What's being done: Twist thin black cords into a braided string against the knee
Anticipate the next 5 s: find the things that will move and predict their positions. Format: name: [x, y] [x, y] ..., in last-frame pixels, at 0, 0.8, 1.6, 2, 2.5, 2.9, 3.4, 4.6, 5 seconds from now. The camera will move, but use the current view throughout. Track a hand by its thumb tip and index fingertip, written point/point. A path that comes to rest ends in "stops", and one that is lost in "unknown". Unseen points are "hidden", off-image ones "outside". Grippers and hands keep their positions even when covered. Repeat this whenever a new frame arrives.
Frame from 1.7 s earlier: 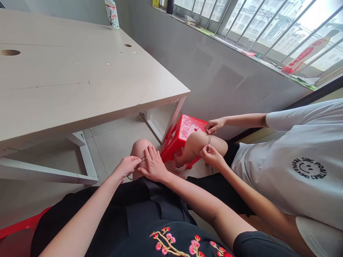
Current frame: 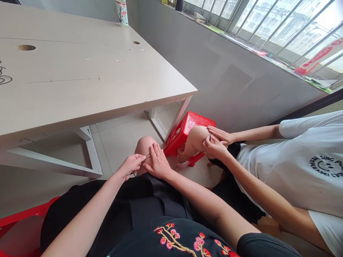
left hand: [148, 156]/[145, 160] [148, 156]/[145, 160] [147, 161]/[143, 164] [144, 162]/[144, 163] [146, 160]/[143, 164] stops

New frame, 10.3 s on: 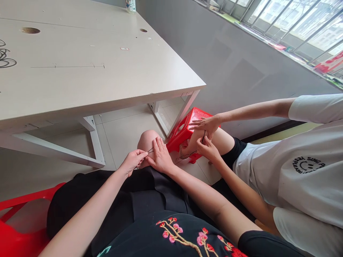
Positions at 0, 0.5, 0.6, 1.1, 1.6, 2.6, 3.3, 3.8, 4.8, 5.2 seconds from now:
thin black cord: [151, 151] [150, 150] [150, 151] [150, 151] [150, 151] [151, 152] [160, 170] [158, 158] [150, 157] [148, 154]
left hand: [148, 153]/[146, 156] [149, 153]/[146, 156] [149, 153]/[146, 156] [148, 153]/[145, 156] [149, 153]/[145, 156] [150, 153]/[147, 157] [160, 171]/[157, 175] [151, 161]/[149, 166] [149, 156]/[146, 160] [146, 153]/[145, 157]

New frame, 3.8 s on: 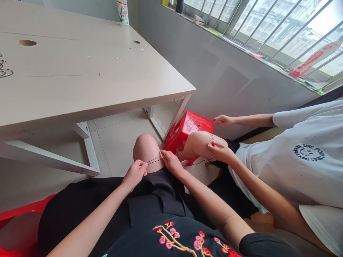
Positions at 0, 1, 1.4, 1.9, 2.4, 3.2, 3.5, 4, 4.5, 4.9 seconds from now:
thin black cord: [154, 160] [145, 159] [143, 157] [148, 156] [152, 156] [142, 158] [142, 158] [142, 159] hidden hidden
left hand: [147, 164]/[145, 168] [144, 158]/[142, 162] stops
right hand: [163, 157]/[159, 151] [147, 151]/[151, 141] [145, 157]/[143, 153] [156, 152]/[154, 152] [173, 161]/[172, 151] [139, 152]/[145, 139] stops

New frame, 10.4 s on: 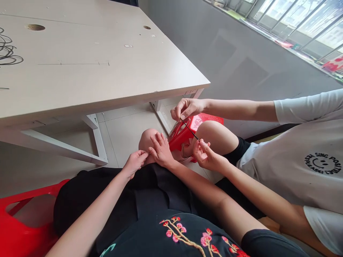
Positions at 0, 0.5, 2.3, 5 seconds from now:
left hand: [150, 153]/[147, 156] [149, 152]/[147, 153] [150, 154]/[147, 159] [137, 147]/[132, 152]
right hand: [148, 149]/[150, 138] [150, 149]/[148, 151] [150, 150]/[148, 141] [103, 99]/[105, 107]

